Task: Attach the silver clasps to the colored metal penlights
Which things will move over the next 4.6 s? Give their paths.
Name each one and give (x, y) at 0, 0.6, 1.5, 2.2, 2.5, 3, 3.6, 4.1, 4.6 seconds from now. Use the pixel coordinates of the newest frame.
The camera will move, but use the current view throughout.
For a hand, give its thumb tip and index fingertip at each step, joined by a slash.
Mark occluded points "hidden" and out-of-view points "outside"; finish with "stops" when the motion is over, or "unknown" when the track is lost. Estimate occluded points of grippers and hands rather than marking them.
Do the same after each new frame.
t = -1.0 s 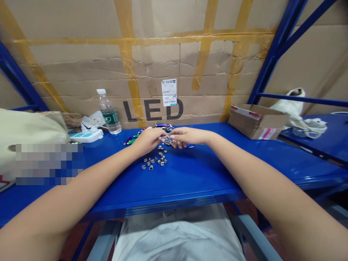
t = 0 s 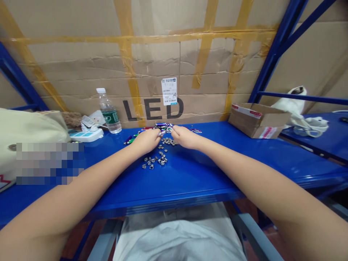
silver metal penlight: (162, 134) (163, 133) (162, 121) hidden hidden hidden hidden hidden hidden
black metal penlight: hidden hidden (144, 147) (147, 144) (151, 142) (156, 140) (156, 141) (154, 138) (153, 138)
left hand: (160, 136)/(159, 139) (159, 137)/(158, 139) (163, 121)/(161, 123) (147, 146)/(146, 146) (155, 144)/(154, 142) (159, 145)/(159, 141) (159, 145)/(160, 143) (156, 141)/(158, 138) (154, 140)/(156, 138)
right hand: (171, 131)/(174, 136) (170, 130)/(172, 135) (178, 126)/(178, 125) (183, 143)/(180, 142) (176, 144)/(175, 144) (164, 138)/(163, 136) (164, 140)/(160, 140) (165, 140)/(160, 139) (167, 149)/(165, 147)

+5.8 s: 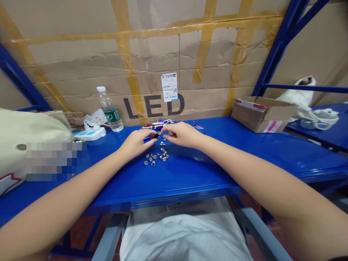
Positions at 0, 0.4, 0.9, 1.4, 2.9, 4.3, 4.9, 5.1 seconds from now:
black metal penlight: (154, 136) (154, 136) (154, 136) (155, 137) (155, 138) (154, 136) (149, 130) (151, 131)
left hand: (156, 139)/(157, 137) (156, 140)/(156, 137) (156, 141)/(156, 138) (157, 142)/(157, 138) (158, 142)/(158, 138) (157, 141)/(158, 137) (151, 134)/(151, 130) (152, 135)/(152, 131)
right hand: (167, 136)/(162, 135) (167, 146)/(163, 146) (174, 137)/(172, 139) (177, 141)/(177, 141) (170, 145)/(167, 146) (173, 127)/(168, 125) (160, 149)/(156, 152) (166, 148)/(160, 152)

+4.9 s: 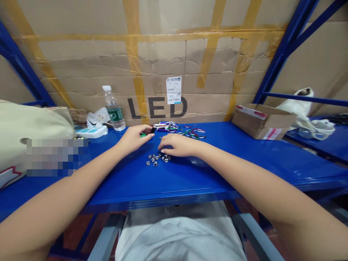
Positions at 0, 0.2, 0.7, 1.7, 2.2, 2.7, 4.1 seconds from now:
black metal penlight: (152, 130) (154, 131) (160, 139) (162, 140) (162, 142) (159, 135) (157, 135)
silver end cap: hidden (164, 150) (166, 137) (167, 140) (167, 141) (166, 135) (164, 135)
left hand: (154, 134)/(154, 131) (155, 136)/(155, 132) (159, 143)/(162, 140) (161, 140)/(163, 143) (162, 145)/(165, 142) (161, 137)/(164, 134) (159, 138)/(161, 135)
right hand: (163, 150)/(158, 152) (168, 149)/(162, 152) (168, 136)/(168, 136) (171, 141)/(171, 143) (169, 145)/(173, 147) (167, 132)/(171, 139) (197, 136)/(200, 136)

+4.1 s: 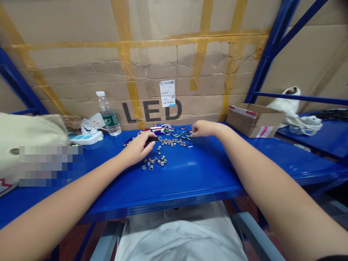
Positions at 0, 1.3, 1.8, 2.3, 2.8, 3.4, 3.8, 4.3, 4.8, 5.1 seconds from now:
black metal penlight: (153, 139) (155, 145) (152, 139) (156, 138) (156, 137) (156, 127) hidden hidden hidden hidden
blue metal penlight: hidden hidden hidden hidden hidden (144, 144) (144, 143) (148, 140) stops
silver end cap: (159, 138) (159, 147) (158, 140) (161, 139) (161, 137) hidden hidden hidden hidden hidden
small silver clasp: (191, 134) (161, 141) (161, 140) (163, 138) (162, 136) hidden hidden hidden hidden hidden
left hand: (154, 142)/(156, 138) (147, 142)/(154, 137) (156, 143)/(149, 132) (156, 140)/(150, 138) (155, 139)/(150, 140) (157, 125)/(156, 126) (144, 145)/(142, 145) (150, 143)/(151, 141) stops
right hand: (193, 138)/(196, 138) (160, 141)/(163, 146) (160, 141)/(163, 147) (162, 140)/(163, 145) (162, 139)/(165, 145) (179, 131)/(181, 133) (184, 145)/(179, 143) (172, 142)/(177, 120) (182, 146)/(182, 143) (185, 146)/(184, 144)

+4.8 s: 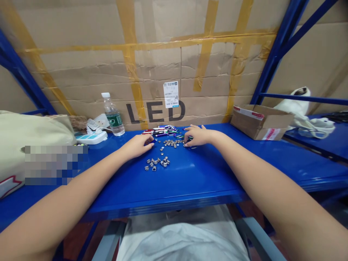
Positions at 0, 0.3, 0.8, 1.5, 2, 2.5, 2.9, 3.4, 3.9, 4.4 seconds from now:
blue metal penlight: (152, 141) (153, 141) (159, 141) stops
left hand: (153, 144)/(154, 142) (154, 145)/(154, 143) (159, 145)/(160, 142) stops
right hand: (184, 147)/(184, 144) (187, 147)/(186, 145) (172, 141)/(171, 139) (167, 141)/(164, 136) (168, 144)/(163, 142) (175, 144)/(174, 144) (173, 148)/(175, 147) (170, 147)/(173, 146) (167, 140)/(167, 138) (166, 141)/(162, 136)

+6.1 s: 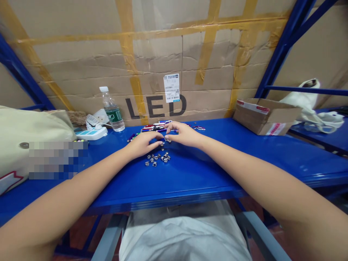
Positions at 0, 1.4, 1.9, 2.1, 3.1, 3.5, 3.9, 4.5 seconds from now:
right hand: (167, 136)/(167, 135) (166, 135)/(165, 135) (168, 144)/(166, 142) (166, 155)/(165, 153) (171, 147)/(168, 150) (170, 153)/(168, 150) (172, 144)/(171, 145) (166, 136)/(166, 137)

